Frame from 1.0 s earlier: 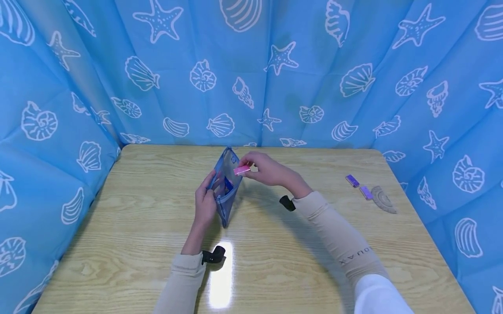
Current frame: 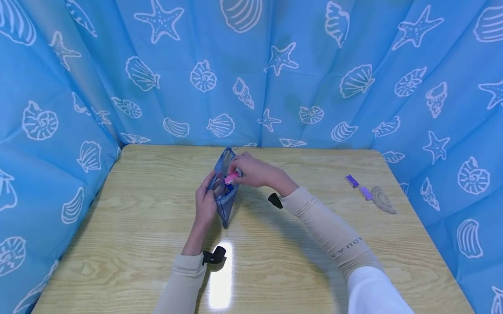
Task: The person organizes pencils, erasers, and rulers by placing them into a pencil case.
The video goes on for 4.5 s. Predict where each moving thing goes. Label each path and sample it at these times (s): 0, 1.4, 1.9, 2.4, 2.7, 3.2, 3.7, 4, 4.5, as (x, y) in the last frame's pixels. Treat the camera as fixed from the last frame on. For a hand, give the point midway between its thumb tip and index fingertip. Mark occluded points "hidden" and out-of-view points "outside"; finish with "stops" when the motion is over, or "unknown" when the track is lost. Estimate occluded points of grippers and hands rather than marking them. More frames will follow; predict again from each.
right hand: (237, 178) (276, 185) (308, 188) (338, 186) (350, 183) (362, 186) (365, 193) stops

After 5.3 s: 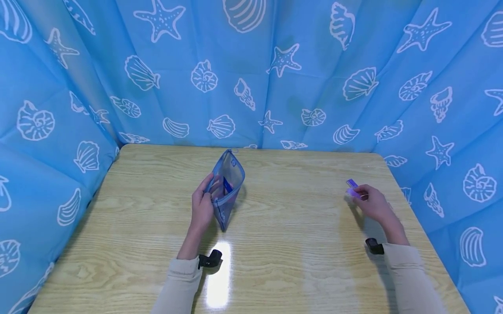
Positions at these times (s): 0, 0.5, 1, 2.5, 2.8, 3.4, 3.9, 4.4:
light purple eraser: (354, 194) (342, 192) (328, 190) (283, 184) (270, 178) (249, 172) (238, 174) (230, 177)
right hand: (353, 193) (341, 191) (327, 189) (284, 184) (273, 178) (252, 173) (241, 174) (235, 177)

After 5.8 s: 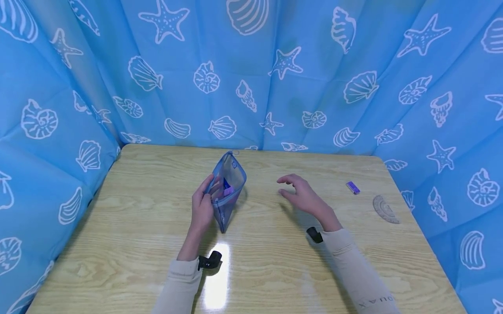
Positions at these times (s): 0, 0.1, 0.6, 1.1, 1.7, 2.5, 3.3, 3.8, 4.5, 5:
dark purple eraser: (353, 188) (353, 188) (353, 188) (353, 188) (353, 188) (355, 187) (353, 187) (348, 188) (337, 189) (324, 190)
right hand: (281, 185) (288, 186) (320, 190) (341, 190) (351, 186) (354, 189) (354, 189) (350, 188) (339, 189) (327, 191)

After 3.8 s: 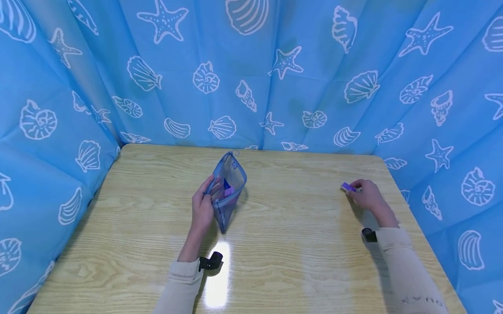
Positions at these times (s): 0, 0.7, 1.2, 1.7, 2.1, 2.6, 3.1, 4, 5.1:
dark purple eraser: (348, 188) (337, 189) (324, 190) (309, 188) (293, 186) (271, 179) (255, 171) (239, 168) (231, 173)
right hand: (350, 188) (339, 188) (326, 190) (312, 189) (296, 186) (275, 179) (260, 172) (245, 169) (239, 171)

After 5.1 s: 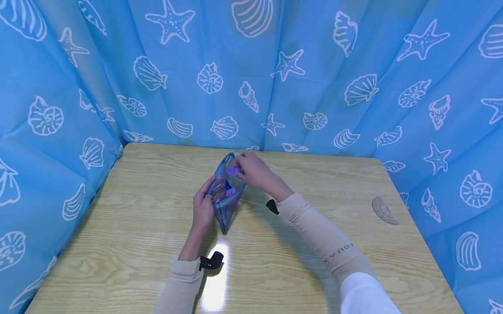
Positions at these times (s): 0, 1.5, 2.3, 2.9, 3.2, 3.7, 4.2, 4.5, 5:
clear plastic protractor: (384, 211) (384, 211) (384, 211) (384, 211) (383, 208) (382, 206) (379, 206) (378, 206) (372, 207)
right hand: (241, 171) (317, 186) (365, 198) (389, 207) (385, 206) (384, 206) (381, 204) (379, 203) (373, 202)

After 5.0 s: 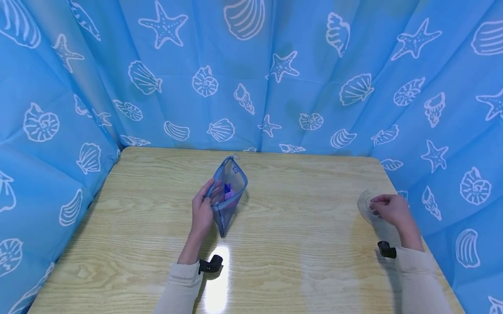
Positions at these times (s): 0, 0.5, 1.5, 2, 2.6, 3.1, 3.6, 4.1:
clear plastic protractor: (367, 207) (360, 208) (329, 205) (311, 205) (283, 204) (264, 189) (249, 172) (237, 174)
right hand: (371, 201) (362, 201) (334, 198) (317, 197) (288, 197) (270, 181) (255, 167) (244, 167)

